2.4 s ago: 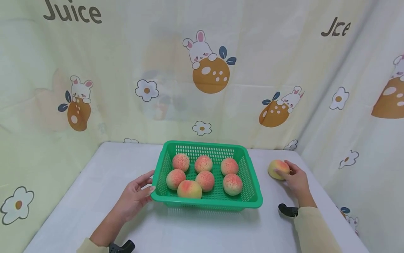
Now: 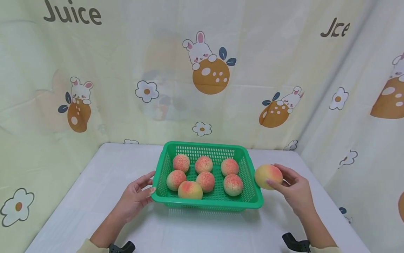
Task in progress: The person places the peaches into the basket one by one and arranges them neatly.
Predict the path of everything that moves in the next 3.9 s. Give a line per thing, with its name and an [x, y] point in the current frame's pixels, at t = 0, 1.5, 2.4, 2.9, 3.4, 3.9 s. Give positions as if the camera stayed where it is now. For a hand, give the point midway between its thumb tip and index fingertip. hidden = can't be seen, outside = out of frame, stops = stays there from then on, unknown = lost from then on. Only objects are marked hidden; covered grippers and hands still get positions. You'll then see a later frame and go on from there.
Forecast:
large yellow-red peach: [268, 176] [232, 181] [222, 187] [220, 190] stops
right hand: [275, 171] [239, 174] [227, 180] [225, 187] stops

